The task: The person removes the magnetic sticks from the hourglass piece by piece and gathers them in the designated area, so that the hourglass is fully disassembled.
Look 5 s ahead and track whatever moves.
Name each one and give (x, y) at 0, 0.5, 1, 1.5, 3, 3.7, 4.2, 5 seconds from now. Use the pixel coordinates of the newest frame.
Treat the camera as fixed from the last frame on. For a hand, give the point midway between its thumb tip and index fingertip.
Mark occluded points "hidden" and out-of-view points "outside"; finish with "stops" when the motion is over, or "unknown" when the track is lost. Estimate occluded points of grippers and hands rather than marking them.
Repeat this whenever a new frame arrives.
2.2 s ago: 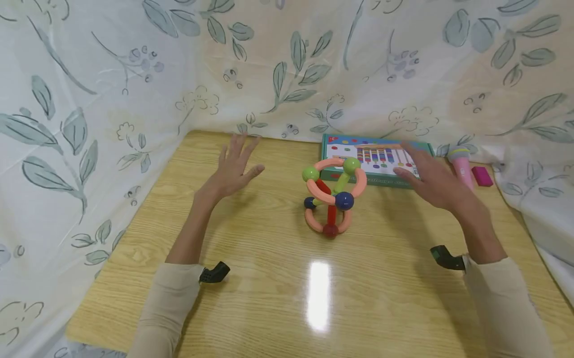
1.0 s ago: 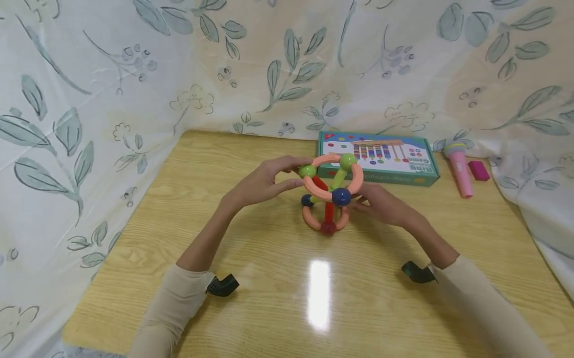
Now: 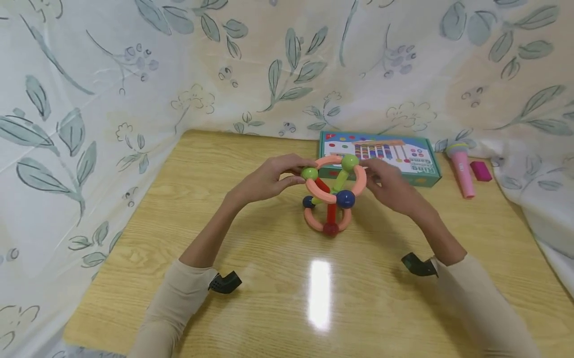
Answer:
right hand: (359, 173) (329, 173) (320, 189) (317, 182) (340, 153) (333, 155) (343, 148) (341, 150)

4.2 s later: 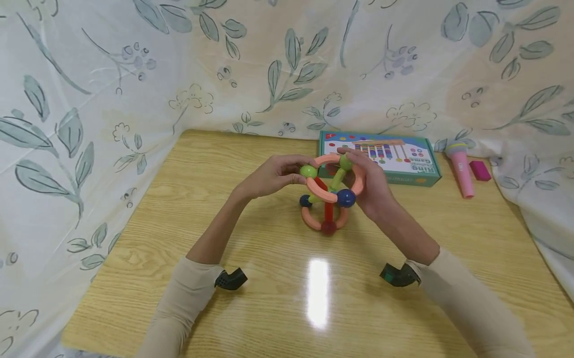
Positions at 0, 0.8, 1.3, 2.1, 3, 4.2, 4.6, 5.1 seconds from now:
green magnetic ball: (309, 172) (305, 170) (303, 169) (297, 167) (284, 159) (247, 140) (210, 134) (198, 137)
left hand: (313, 174) (313, 171) (311, 173) (305, 171) (292, 162) (247, 137) (211, 132) (199, 138)

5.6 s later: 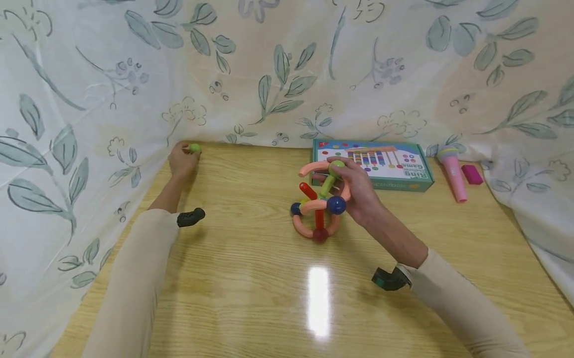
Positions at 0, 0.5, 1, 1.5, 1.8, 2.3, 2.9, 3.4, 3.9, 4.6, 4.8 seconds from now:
green magnetic ball: (194, 148) (192, 151) (191, 153) (190, 153) (186, 145) (182, 141) (179, 141) (178, 163) stops
left hand: (194, 147) (193, 150) (197, 156) (193, 152) (188, 147) (189, 150) (192, 149) (233, 129) (307, 150) (315, 171) (313, 172)

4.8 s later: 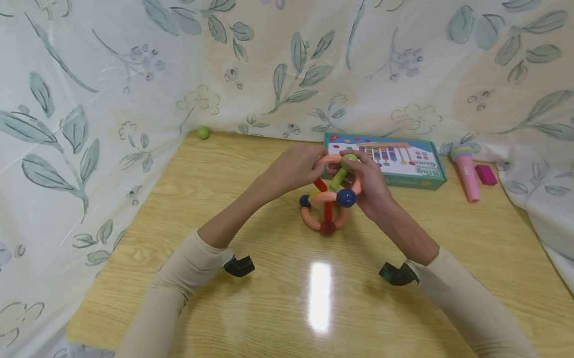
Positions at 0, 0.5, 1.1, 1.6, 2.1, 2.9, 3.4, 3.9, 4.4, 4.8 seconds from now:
curved peach magnetic stick: (326, 159) (316, 158) (291, 156) (245, 160) (199, 164) (190, 163) (190, 164) (189, 163) (189, 169) (189, 169)
left hand: (326, 164) (315, 164) (286, 163) (239, 166) (200, 169) (188, 166) (188, 167) (189, 164) (288, 161) (322, 200)

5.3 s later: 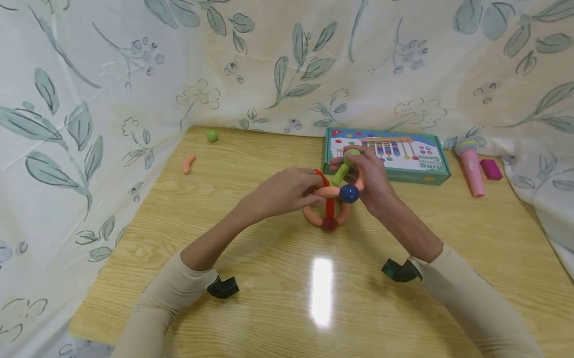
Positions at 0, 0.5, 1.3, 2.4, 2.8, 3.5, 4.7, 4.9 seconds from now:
curved peach magnetic stick: (326, 191) (327, 191) hidden (240, 155) (208, 159) (197, 161) (193, 160) (192, 160)
left hand: (323, 199) (336, 195) (332, 192) (243, 158) (207, 162) (187, 161) (209, 145) (234, 139)

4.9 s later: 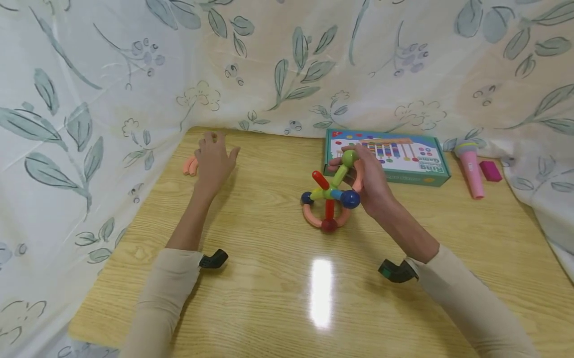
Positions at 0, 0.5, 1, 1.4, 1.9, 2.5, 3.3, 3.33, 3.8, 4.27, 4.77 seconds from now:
curved peach magnetic stick: (359, 177) (357, 178) (356, 181) (355, 180) (357, 179) (347, 177) (326, 178) stops
left hand: (234, 142) (324, 160) (345, 163) (353, 161) (348, 159) (343, 158) (343, 163) (343, 163) (326, 178) (324, 187) (321, 184)
right hand: (351, 146) (350, 148) (349, 152) (352, 149) (350, 147) (351, 150) (343, 181) (343, 181) (343, 184) (341, 186) (343, 189)

